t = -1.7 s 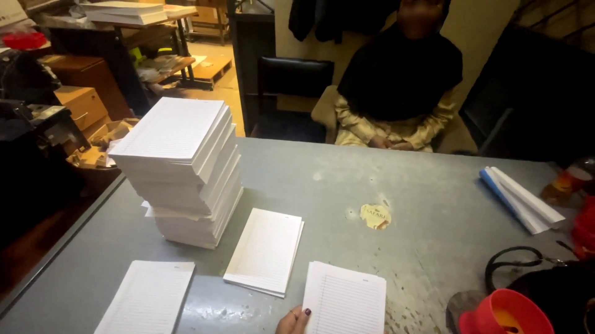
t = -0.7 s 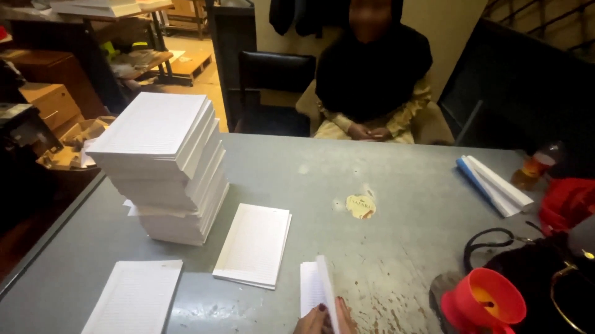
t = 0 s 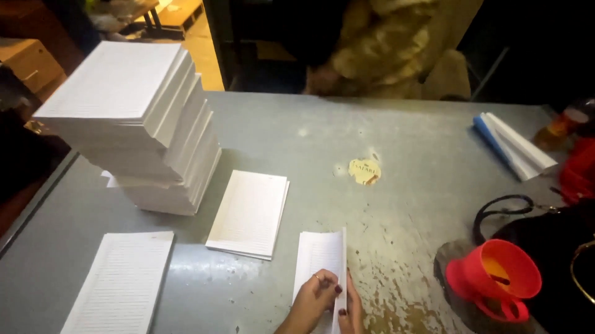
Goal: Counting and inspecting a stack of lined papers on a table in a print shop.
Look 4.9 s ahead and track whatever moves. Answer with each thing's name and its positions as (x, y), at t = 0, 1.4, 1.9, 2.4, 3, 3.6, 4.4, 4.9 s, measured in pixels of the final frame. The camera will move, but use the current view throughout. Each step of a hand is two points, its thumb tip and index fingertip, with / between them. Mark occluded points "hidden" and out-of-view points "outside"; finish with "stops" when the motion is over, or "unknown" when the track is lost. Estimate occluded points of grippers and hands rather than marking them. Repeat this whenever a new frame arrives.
thin stack of lined papers: (323, 276) (323, 278) (324, 277) (324, 278) (324, 270) (325, 249) stops
left hand: (339, 285)/(335, 288) (340, 290)/(340, 288) (330, 289)/(340, 288) (346, 295)/(341, 300) (343, 281)/(341, 287) (346, 254)/(344, 256) (343, 252)/(343, 256) (338, 249)/(337, 255)
right hand: (341, 310)/(349, 276) (343, 312)/(349, 279) (344, 312)/(351, 280) (342, 311)/(351, 280) (346, 297)/(353, 271) (348, 264)/(355, 245) stops

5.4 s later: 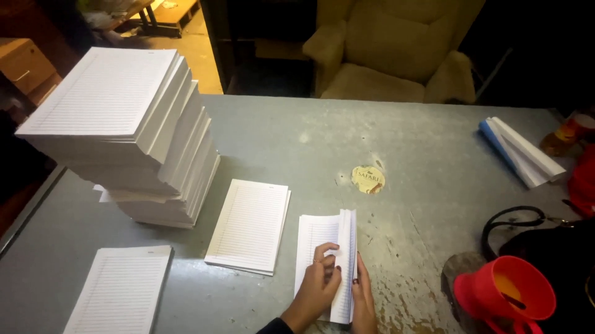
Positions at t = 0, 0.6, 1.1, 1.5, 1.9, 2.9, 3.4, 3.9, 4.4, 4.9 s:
thin stack of lined papers: (327, 264) (328, 265) (323, 240) (324, 239) (324, 240) (323, 239) (323, 240) (325, 239) stops
left hand: (339, 266)/(343, 257) (352, 271)/(347, 278) (344, 248)/(342, 251) (344, 246)/(342, 249) (336, 247)/(336, 249) (345, 246)/(344, 249) (340, 246)/(340, 247) (343, 246)/(348, 250) (346, 249)/(348, 252) (345, 249)/(340, 254)
right hand: (352, 280)/(357, 255) (353, 280)/(358, 257) (346, 256)/(350, 234) (346, 255)/(349, 233) (348, 255)/(349, 233) (347, 254)/(348, 234) (348, 255)/(349, 233) (348, 259)/(352, 237) (349, 257)/(352, 237) (354, 257)/(352, 236)

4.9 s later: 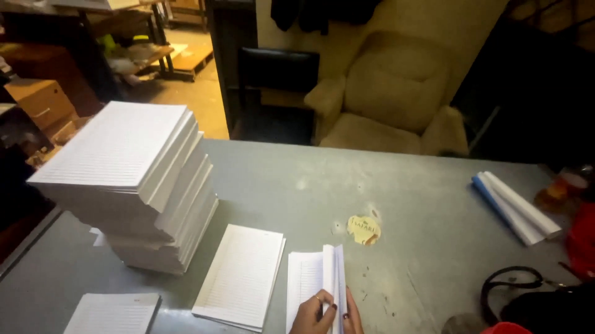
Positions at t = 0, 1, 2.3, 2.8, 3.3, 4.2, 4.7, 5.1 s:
left hand: (334, 307)/(329, 313) (326, 312)/(334, 306) (337, 312)/(337, 318) (330, 312)/(332, 311) (329, 315)/(328, 322) (337, 320)/(335, 326) stops
right hand: (345, 315)/(344, 290) (344, 316)/(343, 289) (340, 315)/(343, 289) (342, 315)/(342, 289) (342, 313)/(341, 286) (340, 313)/(342, 285) (339, 313)/(341, 288) (337, 306)/(342, 282)

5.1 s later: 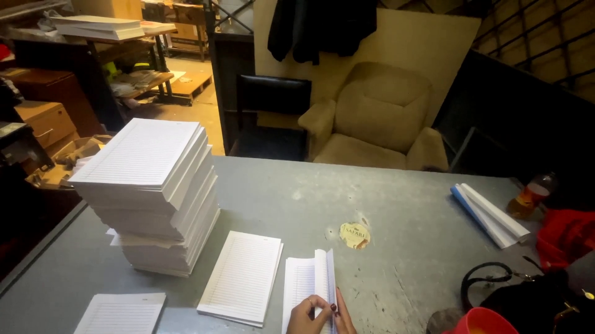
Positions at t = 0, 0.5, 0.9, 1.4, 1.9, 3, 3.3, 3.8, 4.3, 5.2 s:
thin stack of lined papers: (310, 293) (311, 294) (310, 292) (309, 288) (304, 291) (312, 294) (313, 295) (314, 295) (315, 313) (315, 308)
left hand: (333, 306)/(328, 314) (330, 305)/(330, 310) (326, 307)/(322, 313) (323, 308)/(318, 311) (326, 306)/(326, 312) (336, 311)/(329, 320) (337, 310)/(331, 319) (336, 311)/(332, 319) (297, 239)/(295, 245) (331, 309)/(327, 316)
right hand: (332, 306)/(335, 284) (336, 311)/(336, 287) (336, 312)/(334, 288) (329, 307)/(332, 288) (331, 307)/(329, 291) (335, 313)/(337, 289) (335, 307)/(337, 285) (339, 311)/(340, 289) (340, 315)/(339, 291) (342, 319)/(342, 297)

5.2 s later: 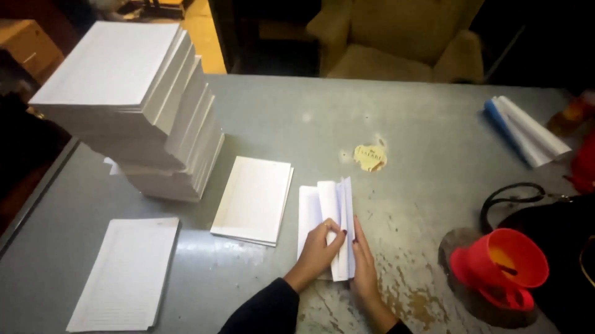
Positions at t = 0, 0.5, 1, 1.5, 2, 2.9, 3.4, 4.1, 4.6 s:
thin stack of lined papers: (326, 230) (327, 231) (328, 231) (325, 232) (326, 231) (325, 233) (323, 233) (319, 272) (320, 266)
left hand: (344, 231)/(339, 238) (344, 230)/(340, 239) (340, 231)/(336, 224) (348, 233)/(347, 239) (347, 234)/(346, 238) (341, 234)/(340, 238) (335, 235)/(338, 216) (348, 289)/(344, 294) (347, 278)/(342, 284)
right hand: (355, 240)/(355, 219) (355, 240)/(355, 219) (354, 241)/(356, 219) (351, 241)/(353, 218) (352, 241)/(355, 219) (352, 243)/(353, 220) (351, 243)/(351, 222) (350, 294)/(348, 275) (346, 292)/(351, 263)

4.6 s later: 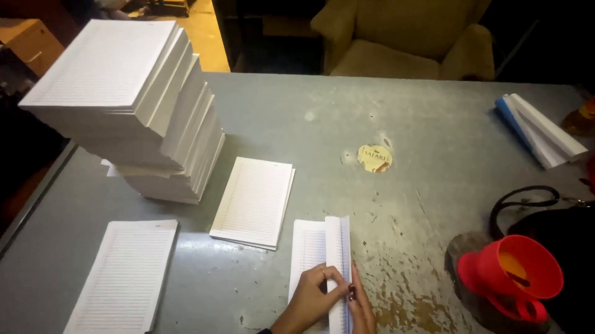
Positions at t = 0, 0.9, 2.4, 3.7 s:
left hand: (349, 285)/(344, 291) (348, 273)/(345, 278) stops
right hand: (348, 299)/(354, 269) (346, 288)/(353, 259) (347, 288)/(353, 261) (353, 288)/(360, 263)

